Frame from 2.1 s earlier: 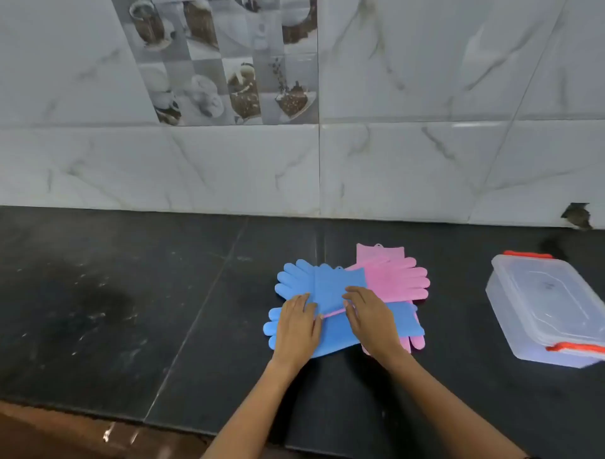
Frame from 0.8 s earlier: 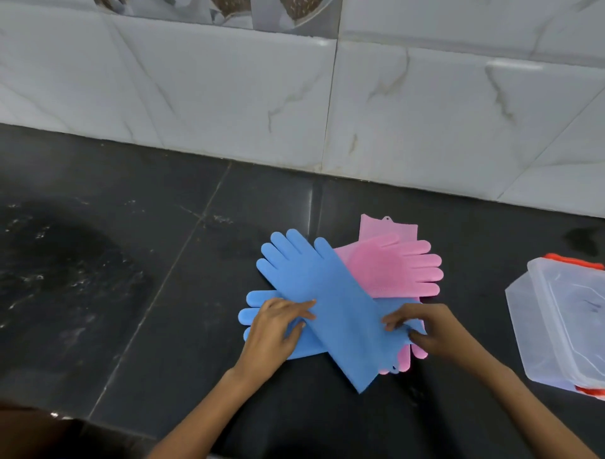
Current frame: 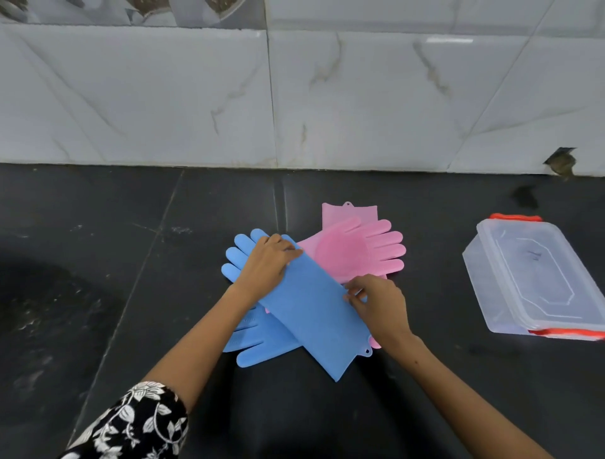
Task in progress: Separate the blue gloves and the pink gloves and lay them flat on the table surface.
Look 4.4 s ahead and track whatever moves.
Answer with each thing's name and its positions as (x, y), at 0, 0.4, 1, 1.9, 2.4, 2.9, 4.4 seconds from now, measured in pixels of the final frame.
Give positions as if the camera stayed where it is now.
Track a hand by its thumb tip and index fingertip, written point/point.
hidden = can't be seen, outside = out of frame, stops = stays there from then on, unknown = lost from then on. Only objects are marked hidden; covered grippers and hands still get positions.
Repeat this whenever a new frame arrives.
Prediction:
blue silicone glove: (304, 301) (311, 303) (388, 288) (387, 335) stops
blue silicone glove: (269, 336) (269, 336) (269, 336) (269, 336) (269, 336) (269, 336) (246, 268)
pink silicone glove: (340, 254) (340, 254) (340, 254) (307, 254) (318, 196) (399, 276) (385, 279)
left hand: (281, 256)/(299, 248) (294, 255)/(309, 252) (382, 232)/(395, 237) (270, 274)/(277, 277) (273, 182)/(279, 180) (357, 319)/(359, 313) (200, 195)/(207, 192)
right hand: (350, 292)/(346, 286) (356, 297)/(354, 294) (431, 313)/(429, 305) (341, 270)/(329, 258) (353, 192)/(348, 188) (458, 275)/(434, 276) (256, 272)/(256, 268)

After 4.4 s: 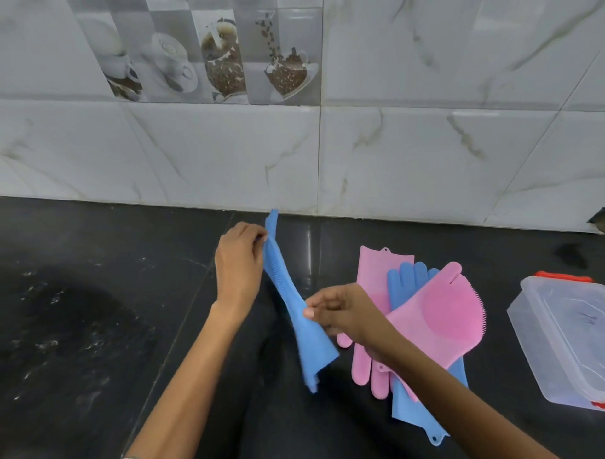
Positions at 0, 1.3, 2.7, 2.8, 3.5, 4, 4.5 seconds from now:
blue silicone glove: (296, 308) (305, 335) stops
pink silicone glove: (435, 324) (435, 324) (435, 324) (435, 324) (397, 319) (234, 306) (203, 330)
pink silicone glove: (374, 298) (377, 271) (243, 324) stops
left hand: (259, 239)/(264, 236) (360, 266)/(364, 271) (340, 311)/(342, 305) (362, 316)/(360, 311) (361, 305)/(364, 302) (198, 332)/(194, 322) (283, 326)/(286, 303)
right hand: (305, 312)/(304, 308) (428, 249)/(418, 244) (404, 337)/(404, 331) (416, 345)/(420, 335) (443, 281)/(443, 281) (258, 245)/(255, 239) (313, 322)/(312, 307)

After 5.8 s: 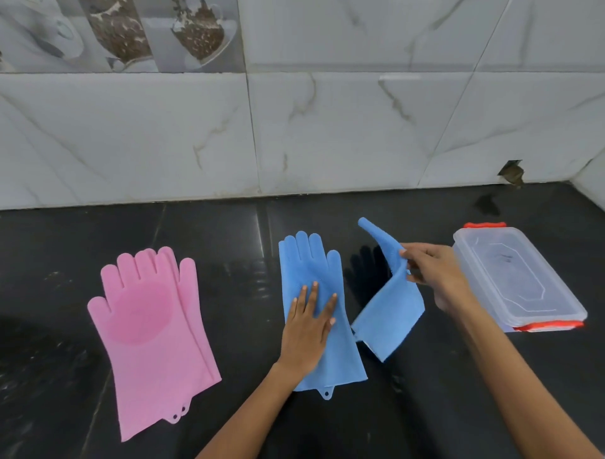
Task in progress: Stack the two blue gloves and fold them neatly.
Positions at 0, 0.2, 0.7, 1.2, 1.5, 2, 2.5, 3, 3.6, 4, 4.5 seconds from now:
blue silicone glove: (395, 295) (337, 273) (292, 323) (306, 325) (306, 325) (332, 322) (411, 316) (403, 317) (362, 317) (375, 318) (373, 318)
blue silicone glove: (320, 314) (320, 314) (320, 314) (320, 314) (320, 314) (320, 314) (320, 314) (348, 316) (295, 327) (300, 326) (294, 330)
left hand: (330, 315)/(331, 288) (299, 285)/(314, 285) (301, 320)/(303, 319) (317, 321)/(306, 288) (331, 324)/(324, 290) (289, 297)/(294, 283) (346, 291)/(351, 275) (298, 301)/(309, 297) (319, 323)/(317, 291) (327, 318)/(320, 286) (326, 318)/(321, 286)
right hand: (402, 249)/(395, 247) (349, 235)/(340, 234) (337, 302)/(337, 294) (328, 283)/(334, 288) (360, 285)/(357, 287) (345, 286)/(351, 290) (425, 283)/(437, 271) (373, 293)/(372, 304) (344, 299)/(357, 274) (356, 298)/(366, 271) (350, 305)/(354, 277)

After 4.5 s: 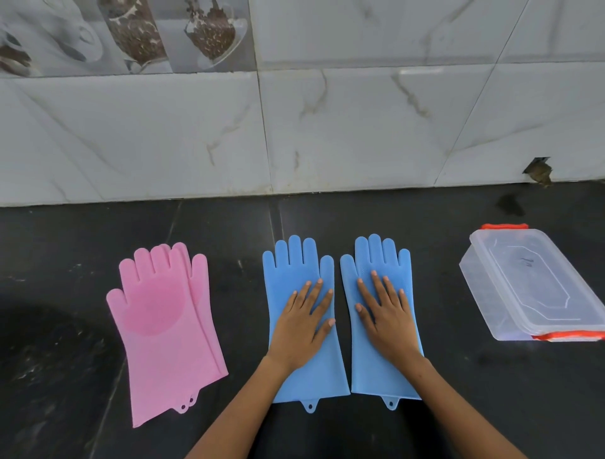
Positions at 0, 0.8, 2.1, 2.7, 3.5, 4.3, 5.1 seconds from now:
blue silicone glove: (382, 320) (382, 320) (331, 299) (300, 319) (300, 316) (299, 320) (299, 321)
left hand: (333, 317)/(329, 286) (327, 299)/(324, 280) (302, 270)/(307, 272) (261, 280)/(262, 281) (270, 289)/(263, 285) (272, 354)/(269, 353) (261, 340)/(276, 317)
right hand: (358, 305)/(363, 277) (396, 310)/(399, 295) (329, 343)/(329, 326) (330, 282)/(336, 287) (329, 292)/(333, 290) (330, 370)/(334, 359) (347, 342)/(324, 326)

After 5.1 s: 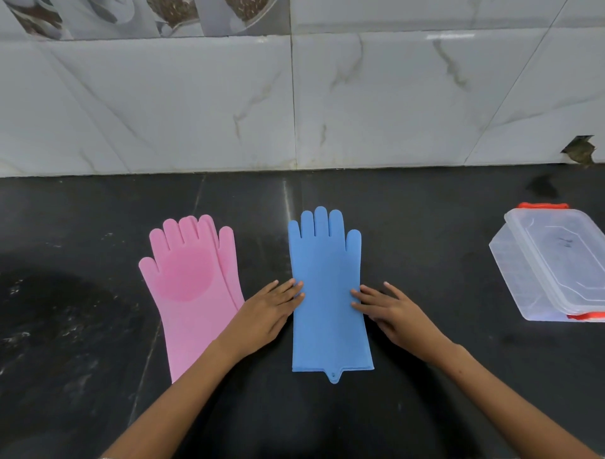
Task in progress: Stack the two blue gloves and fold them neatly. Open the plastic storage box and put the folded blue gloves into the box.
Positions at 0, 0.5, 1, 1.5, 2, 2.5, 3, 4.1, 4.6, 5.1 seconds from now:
blue silicone glove: (327, 293) (328, 293) (327, 284) (327, 267) (324, 265) stops
blue silicone glove: (327, 296) (328, 296) (327, 287) (329, 270) (326, 267) stops
clear plastic box with red latches: (552, 270) (552, 270) (552, 270) (552, 270) (552, 270) (552, 270) (552, 270) (437, 274) (437, 273) (442, 277)
left hand: (289, 310)/(304, 289) (294, 312)/(305, 292) (295, 297)/(303, 294) (305, 280)/(303, 291) (302, 277)/(298, 275) (310, 274)/(306, 246) (390, 278)/(396, 264) (482, 271)/(474, 237) (482, 272)/(475, 238) (459, 254)/(447, 230)
right hand: (374, 315)/(351, 300) (364, 310)/(349, 292) (361, 296)/(356, 294) (360, 283)/(359, 287) (317, 269)/(318, 243) (336, 271)/(340, 243) (470, 262)/(496, 237) (543, 260)/(543, 250) (546, 267)/(535, 281) (479, 248)/(474, 220)

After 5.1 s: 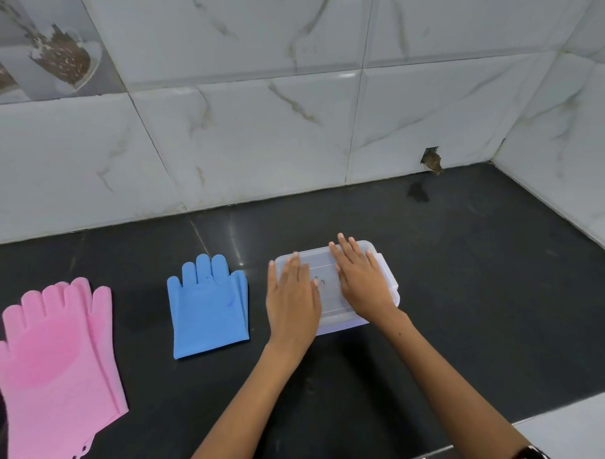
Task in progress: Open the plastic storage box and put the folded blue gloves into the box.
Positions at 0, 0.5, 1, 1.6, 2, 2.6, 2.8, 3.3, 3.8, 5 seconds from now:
clear plastic box with red latches: (333, 293) (337, 294) (337, 299) (339, 302) (338, 307) (333, 305) (333, 302) (328, 305) (327, 301) (391, 263)
clear plastic lid: (334, 284) (334, 284) (331, 289) (332, 293) (346, 286) (353, 276) (349, 241) (307, 228) stops
left hand: (314, 276)/(305, 253) (268, 279)/(266, 264) (308, 340)/(266, 256) (312, 336)/(271, 258) (306, 351)/(275, 264) (318, 298)/(294, 273) (271, 250)/(300, 243) (255, 202)/(275, 222) (302, 287)/(279, 261) (228, 320)/(220, 308)
right hand: (341, 264)/(334, 239) (340, 264)/(333, 241) (326, 329)/(308, 259) (329, 331)/(305, 275) (345, 323)/(325, 260) (408, 275)/(401, 253) (400, 235)/(397, 222) (345, 233)/(356, 236) (364, 282)/(363, 255) (285, 327)/(280, 311)

